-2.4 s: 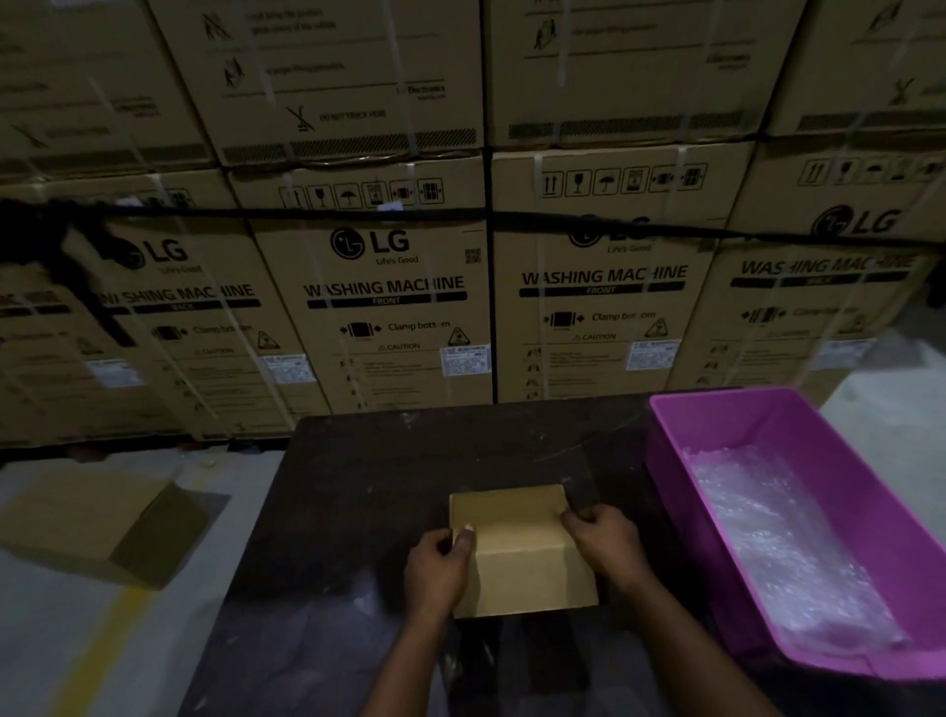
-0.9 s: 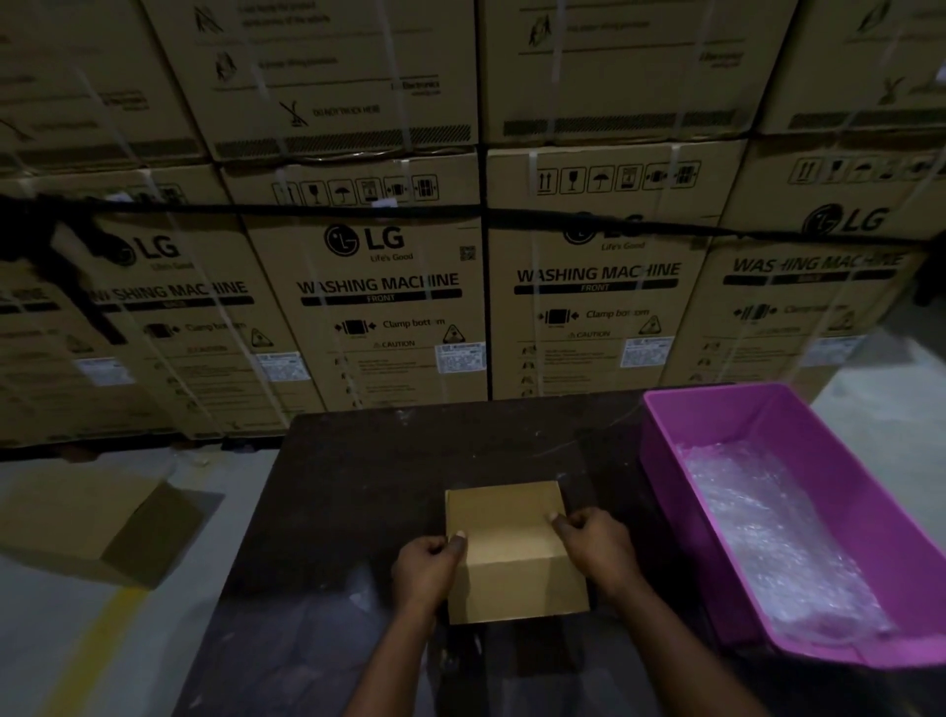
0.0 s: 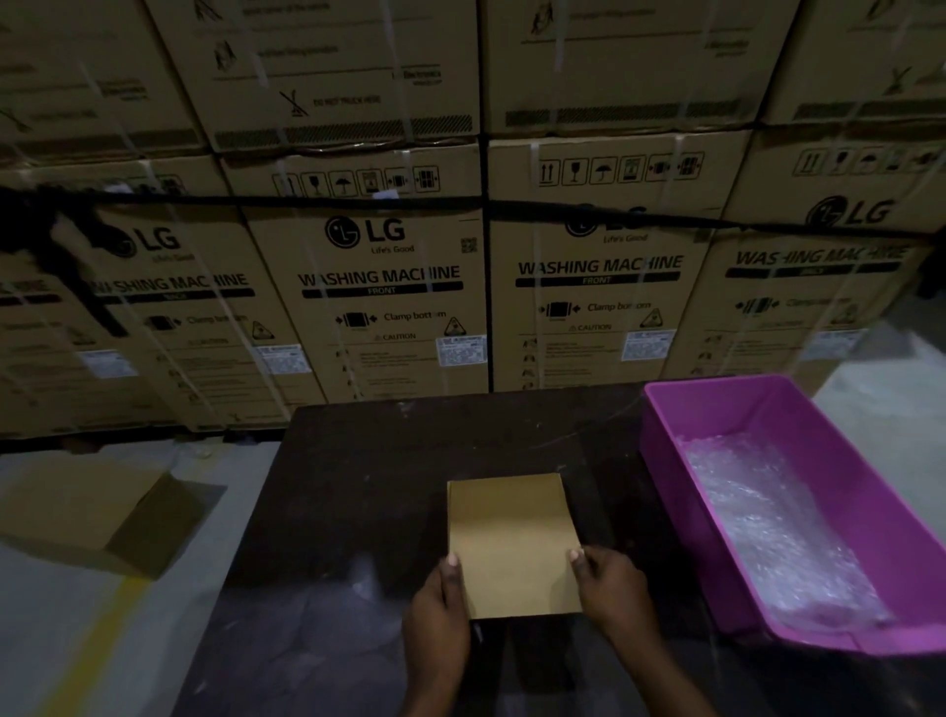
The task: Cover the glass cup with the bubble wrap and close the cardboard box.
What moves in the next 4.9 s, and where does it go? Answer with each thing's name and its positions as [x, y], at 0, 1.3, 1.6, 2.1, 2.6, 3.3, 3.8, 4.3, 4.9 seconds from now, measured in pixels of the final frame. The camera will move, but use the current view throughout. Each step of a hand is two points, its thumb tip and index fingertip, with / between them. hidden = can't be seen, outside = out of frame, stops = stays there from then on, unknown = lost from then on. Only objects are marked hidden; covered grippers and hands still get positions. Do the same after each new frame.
left hand: [449, 555]/[465, 564] [463, 575]/[458, 572] [467, 573]/[460, 563] [470, 578]/[462, 579] [468, 581]/[456, 575] [481, 580]/[458, 572] [473, 579]/[456, 572] [470, 582]/[463, 562] [476, 576]/[465, 565]
right hand: [571, 551]/[573, 581] [571, 550]/[568, 550] [570, 551]/[565, 556] [570, 550]/[566, 559] [570, 554]/[567, 565] [572, 555]/[574, 570] [570, 557]/[572, 541] [561, 537]/[560, 508] [561, 534]/[560, 505]

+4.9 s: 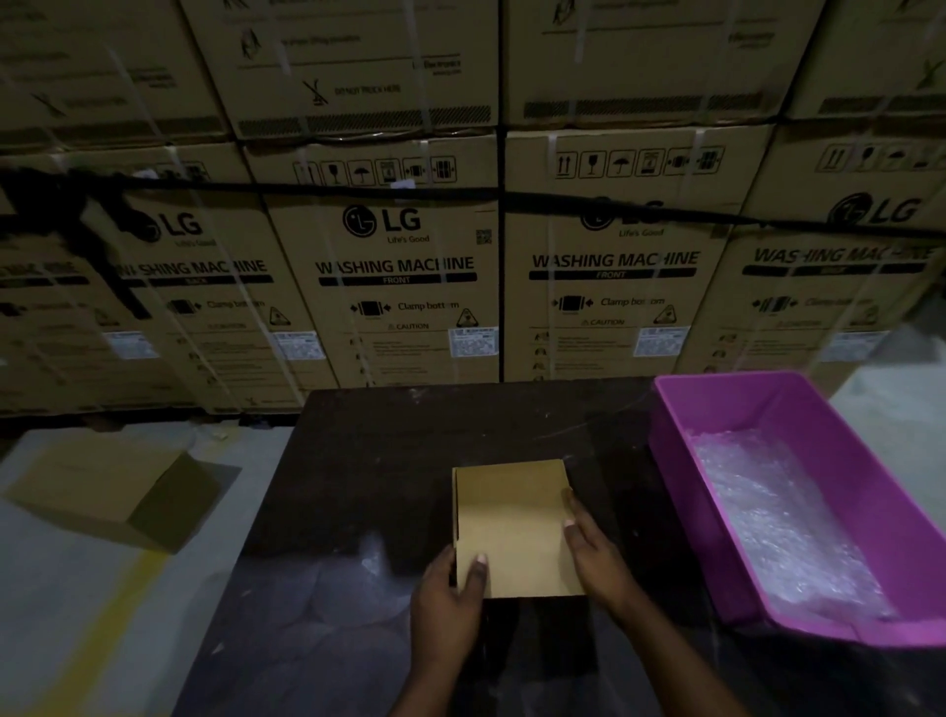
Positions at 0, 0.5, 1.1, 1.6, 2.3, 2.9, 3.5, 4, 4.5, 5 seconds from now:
left hand: [482, 555]/[471, 545] [475, 557]/[474, 581] [471, 564]/[461, 570] [482, 565]/[464, 546] [460, 552]/[452, 554] [462, 530]/[453, 562] [463, 535]/[454, 554] [463, 552]/[463, 555] [467, 561]/[464, 558] [472, 581]/[460, 563]
right hand: [566, 519]/[566, 492] [565, 520]/[565, 491] [563, 524]/[566, 495] [564, 525]/[565, 493] [562, 529]/[573, 514] [560, 531]/[572, 520] [560, 536]/[573, 521] [559, 531]/[574, 529] [560, 537]/[577, 534] [556, 548]/[566, 534]

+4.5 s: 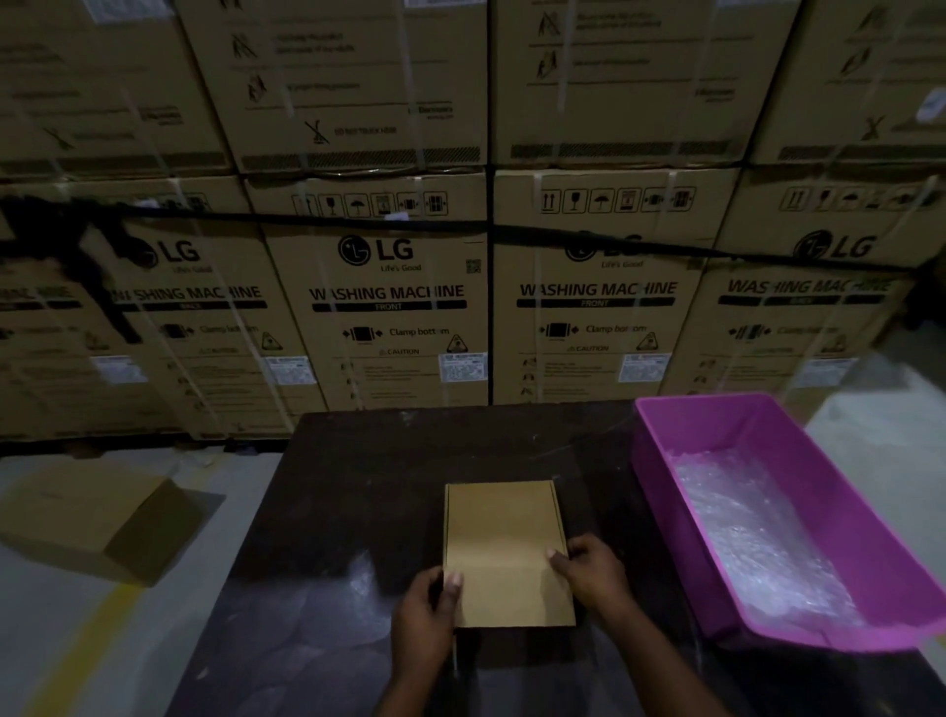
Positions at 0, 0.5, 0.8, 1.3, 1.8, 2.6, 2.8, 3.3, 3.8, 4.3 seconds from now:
small brown cardboard box: [507, 551] [503, 552] [503, 551] [504, 550] [502, 544] [502, 541] [500, 539] [498, 532] stops
left hand: [457, 579]/[454, 576] [462, 598]/[450, 582] [464, 595]/[451, 580] [464, 601]/[453, 587] [468, 594]/[443, 526] [460, 665]/[461, 570] [461, 661]/[459, 566] [462, 620]/[472, 553] [467, 590]/[477, 542] [467, 595]/[478, 548]
right hand: [548, 554]/[564, 552] [543, 564]/[553, 552] [552, 574]/[573, 582] [556, 581]/[565, 571] [547, 568]/[557, 514] [551, 585]/[550, 514] [548, 587]/[547, 517] [548, 585]/[533, 525] stops

